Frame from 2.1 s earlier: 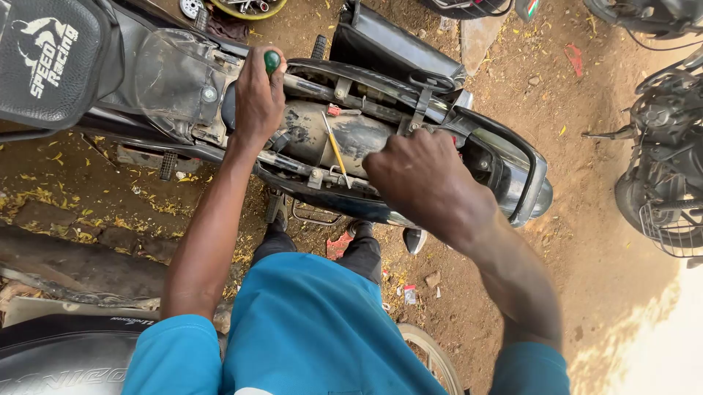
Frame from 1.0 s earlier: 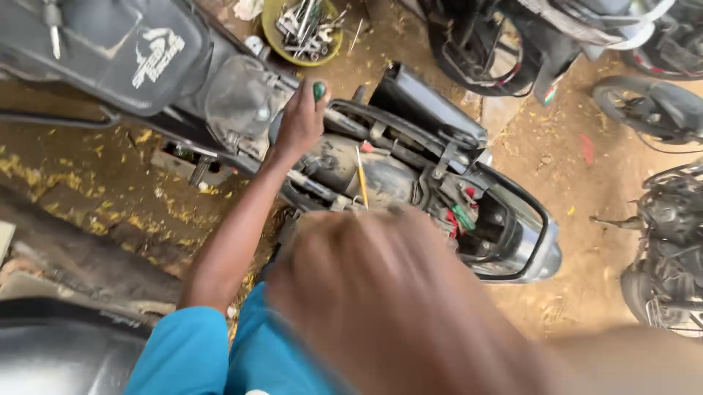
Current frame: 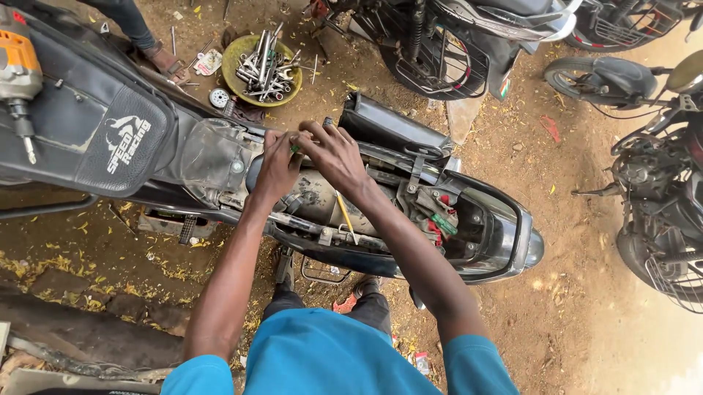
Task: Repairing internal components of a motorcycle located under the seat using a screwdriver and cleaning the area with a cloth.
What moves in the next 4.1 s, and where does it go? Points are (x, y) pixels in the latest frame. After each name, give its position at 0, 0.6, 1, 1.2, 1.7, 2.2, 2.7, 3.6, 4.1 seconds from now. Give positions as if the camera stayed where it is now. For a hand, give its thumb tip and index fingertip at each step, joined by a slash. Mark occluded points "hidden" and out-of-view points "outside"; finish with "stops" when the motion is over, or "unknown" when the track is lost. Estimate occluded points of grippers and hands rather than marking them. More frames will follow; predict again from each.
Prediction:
left hand: (303, 153)/(303, 137) (314, 146)/(311, 147) (315, 143)/(304, 135) (317, 141)/(309, 143) (314, 136)/(304, 137) (316, 131)/(311, 132) (319, 134)/(313, 132) (315, 134)/(303, 134) (326, 140)/(317, 129)
right hand: (307, 150)/(297, 134) (304, 158)/(293, 136) (308, 146)/(307, 139) (300, 150)/(308, 140) (298, 144)/(306, 137) (306, 139)/(295, 132) (297, 146)/(296, 130) (293, 144)/(306, 135) (306, 148)/(296, 134)

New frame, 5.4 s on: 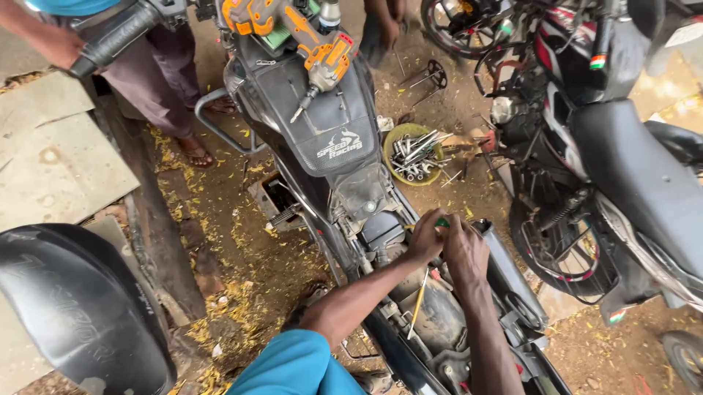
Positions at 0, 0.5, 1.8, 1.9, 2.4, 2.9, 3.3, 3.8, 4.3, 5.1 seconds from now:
long screwdriver with green handle and yellow shaft: (440, 223) (443, 228) (438, 233) (440, 233) (441, 229) (443, 227) (441, 226) (439, 228) (435, 232) (428, 231)
left hand: (446, 227)/(445, 221) (451, 236)/(452, 225) (452, 234)/(447, 230) (454, 234)/(447, 231) (455, 231)/(449, 228) (454, 234)/(449, 233) (454, 230)/(454, 226) (449, 231)/(445, 235) (391, 234)/(397, 215) (375, 203)/(380, 194)
right hand: (448, 229)/(450, 219) (460, 241)/(452, 224) (457, 243)/(449, 227) (453, 241)/(449, 229) (451, 238)/(449, 221) (439, 226)/(453, 236) (437, 225)/(453, 235) (436, 225)/(450, 230) (447, 238)/(447, 226) (445, 245)/(444, 241)

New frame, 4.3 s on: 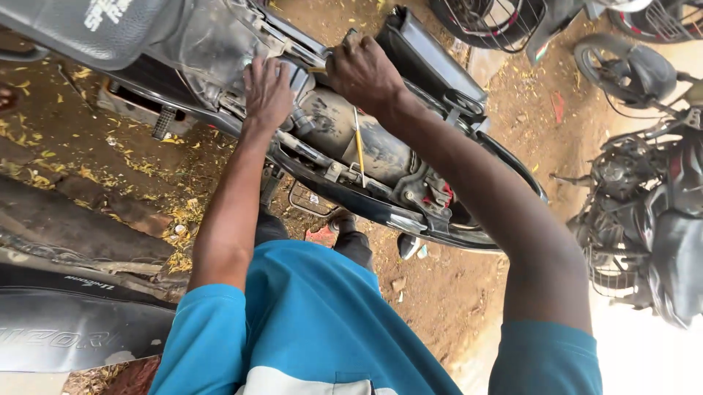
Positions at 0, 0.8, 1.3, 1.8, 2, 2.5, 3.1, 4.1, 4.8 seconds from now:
long screwdriver with green handle and yellow shaft: (332, 72) (326, 74) (328, 71) (331, 69) (327, 60) (321, 59) (324, 82) (304, 46) (317, 60)
left hand: (292, 94)/(286, 66) (252, 63)/(251, 48) (250, 62)/(251, 47) (248, 58)/(249, 46) (245, 59)/(247, 46) (245, 63)/(246, 48) (249, 62)/(249, 49) (324, 71)/(313, 55) (332, 69)/(333, 73)
right hand: (350, 73)/(343, 57) (352, 82)/(349, 78) (358, 88)/(340, 86) (361, 91)/(346, 77) (340, 72)/(350, 75) (340, 73)/(334, 56) (353, 106)/(334, 94) (306, 68)/(310, 49) (325, 64)/(324, 51)

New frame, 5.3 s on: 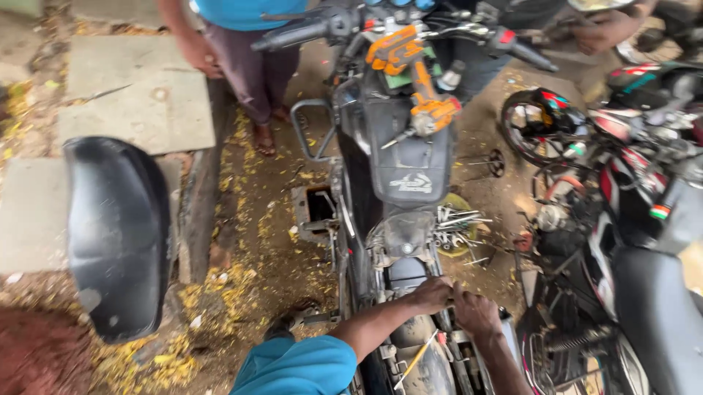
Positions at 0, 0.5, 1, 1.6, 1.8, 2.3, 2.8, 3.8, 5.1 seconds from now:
long screwdriver with green handle and yellow shaft: (453, 292) (455, 297) (455, 295) (454, 292) (453, 291) (453, 288) (455, 289) (451, 280) (455, 273)
left hand: (461, 308)/(456, 302) (463, 307)/(455, 306) (461, 303)/(457, 303) (461, 300)/(448, 305) (453, 301)/(453, 301) (451, 301)/(452, 300) (453, 303)/(455, 300) (401, 256)/(407, 250) (383, 255)/(379, 249)
right hand: (462, 305)/(461, 282) (464, 303)/(460, 294) (460, 302)/(459, 291) (459, 294)/(460, 287) (459, 293)/(459, 284) (459, 294)/(461, 284) (459, 294)/(462, 285) (462, 297)/(452, 279) (471, 285)/(468, 283)

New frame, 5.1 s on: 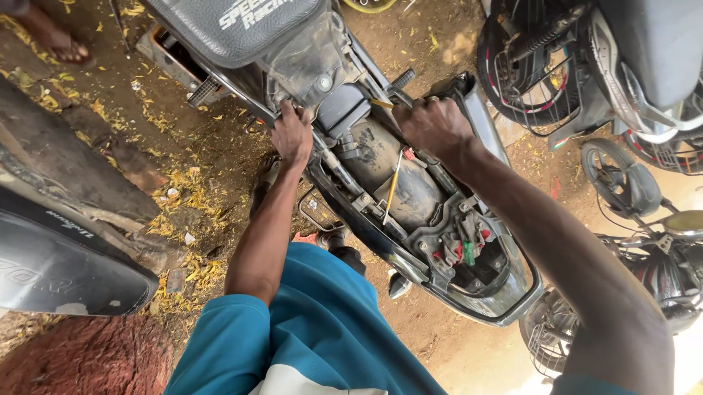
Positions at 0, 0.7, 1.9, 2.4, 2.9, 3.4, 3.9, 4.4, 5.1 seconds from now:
long screwdriver with green handle and yellow shaft: (393, 106) (407, 116) (408, 129) (422, 188) (349, 169) (341, 182) (384, 196) (315, 138) outside
short yellow screwdriver shaft: (392, 189) (392, 189) (392, 189) (392, 189) (392, 189) (393, 183) (370, 195) (331, 115) hidden
left hand: (302, 111)/(294, 106) (303, 109)/(292, 105) (297, 116)/(293, 116) (339, 165)/(332, 167) (349, 190)/(350, 192) (344, 202)/(335, 200) (373, 212)/(365, 210) (312, 151)/(315, 127) outside
right hand: (417, 115)/(413, 110) (424, 129)/(417, 121) (418, 157)/(414, 145) (426, 225)/(440, 212) (382, 228)/(383, 220) (385, 208)/(393, 197) (364, 237)/(366, 224) (342, 236)/(341, 225) (312, 235)/(311, 227)

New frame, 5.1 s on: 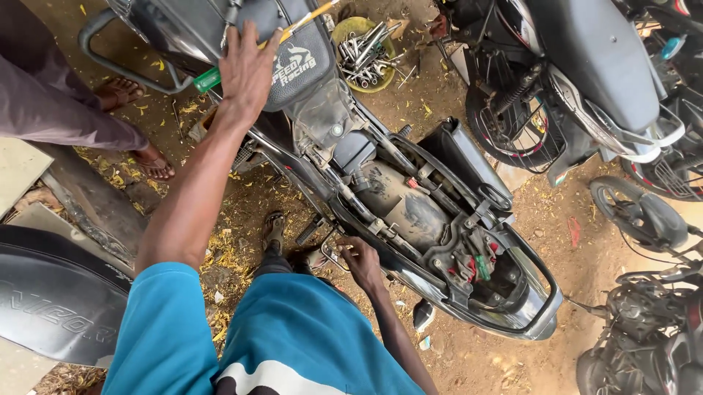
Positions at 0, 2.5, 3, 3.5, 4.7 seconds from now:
long screwdriver with green handle and yellow shaft: (264, 46) (244, 77) (224, 69) (201, 60) (256, 61)
small green-handled screwdriver: (481, 266) (481, 266) (481, 266) (489, 245) (457, 214)
left hand: (256, 58)/(276, 31) (261, 62)/(261, 55) unknown
right hand: (340, 246)/(339, 241) (415, 270)/(413, 252) (463, 259)/(460, 253) (484, 258)/(493, 245) (450, 225)/(458, 210)

